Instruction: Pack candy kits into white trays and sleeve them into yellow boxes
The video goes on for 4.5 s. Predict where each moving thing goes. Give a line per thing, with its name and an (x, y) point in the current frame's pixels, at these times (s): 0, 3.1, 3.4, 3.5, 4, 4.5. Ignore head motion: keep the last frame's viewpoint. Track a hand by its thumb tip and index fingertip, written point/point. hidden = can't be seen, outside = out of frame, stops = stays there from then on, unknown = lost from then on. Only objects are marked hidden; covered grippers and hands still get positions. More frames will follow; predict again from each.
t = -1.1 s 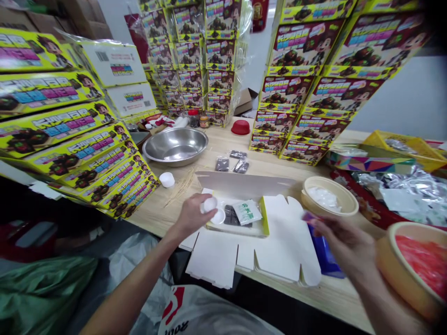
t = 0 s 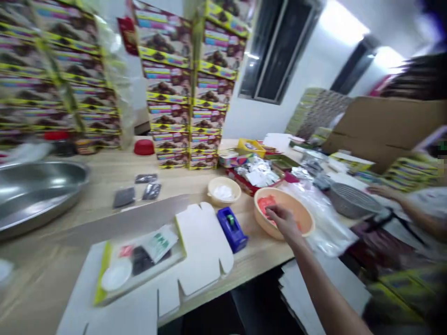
silver foil packet: hidden (242, 182) (220, 225) (215, 230) (168, 231) (165, 245)
silver foil packet: hidden (245, 174) (227, 219) (224, 228) (232, 220) (233, 231)
small red plastic packet: (266, 204) (158, 268) stops
right hand: (269, 209)/(266, 211) (249, 180)/(250, 185) (233, 220)/(229, 220) (228, 228)/(223, 219) (239, 223)/(243, 217) unknown

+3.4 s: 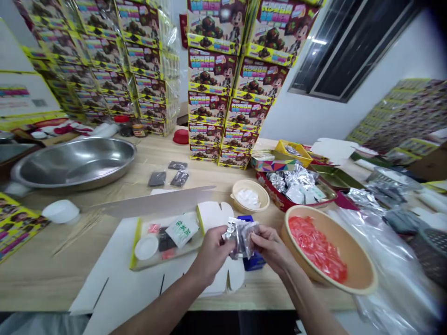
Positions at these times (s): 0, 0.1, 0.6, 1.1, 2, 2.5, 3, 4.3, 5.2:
yellow candy kit box: (168, 233) (168, 233) (168, 233) (168, 233) (170, 234) (169, 248) (164, 228) (168, 229) (165, 225)
silver foil packet: (236, 236) (229, 240) (184, 224) (178, 236) (178, 236) hidden hidden hidden hidden
silver foil packet: (245, 239) (240, 247) (257, 235) (264, 248) (276, 272) stops
left hand: (240, 236)/(242, 236) (236, 242)/(235, 248) (179, 229)/(183, 217) (116, 229)/(106, 218) (134, 223)/(141, 214) (139, 260)/(144, 233) (143, 224)/(143, 218) unknown
right hand: (253, 237)/(248, 234) (245, 244)/(242, 230) (260, 241)/(267, 234) unknown

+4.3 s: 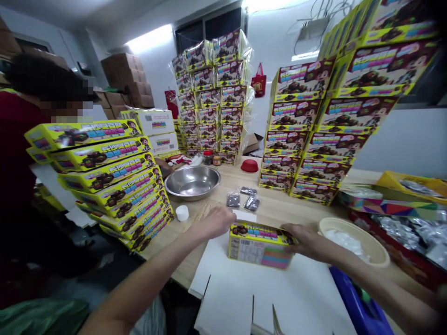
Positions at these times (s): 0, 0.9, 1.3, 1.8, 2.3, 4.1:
yellow candy kit box: (261, 245) (260, 240) (272, 247) (285, 251) (287, 255) (286, 256)
right hand: (287, 246)/(282, 238) (274, 250)/(274, 224) (403, 322)/(394, 322) outside outside outside

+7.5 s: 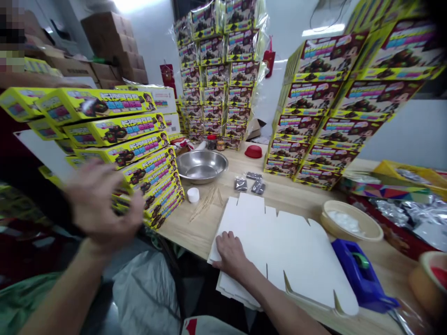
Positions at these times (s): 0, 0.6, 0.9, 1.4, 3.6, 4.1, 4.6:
flat unfolded box blank: (279, 251) (278, 247) (275, 245) (270, 247) (267, 238) (270, 240) (257, 238)
right hand: (214, 265)/(219, 243) (218, 257)/(221, 241) (220, 244)/(222, 228) (234, 208)/(231, 208) unknown

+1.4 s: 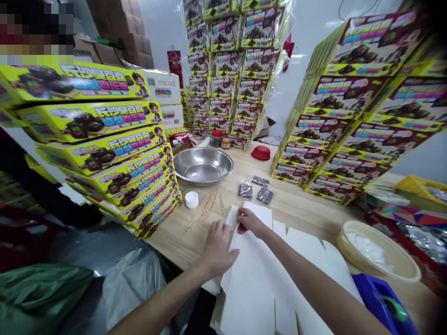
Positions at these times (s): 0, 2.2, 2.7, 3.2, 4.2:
flat unfolded box blank: (279, 279) (276, 264) (280, 268) (265, 264) (270, 263)
left hand: (238, 254)/(235, 245) (271, 297)/(270, 264) (286, 295)/(283, 258) (294, 276)/(284, 251) (304, 321)/(306, 272)

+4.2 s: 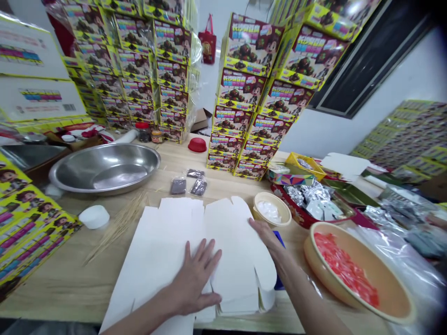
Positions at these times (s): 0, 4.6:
flat unfolded box blank: (196, 256) (201, 267)
left hand: (218, 299)/(221, 252) (122, 237)/(121, 247)
right hand: (245, 219)/(241, 229) outside/(118, 329)

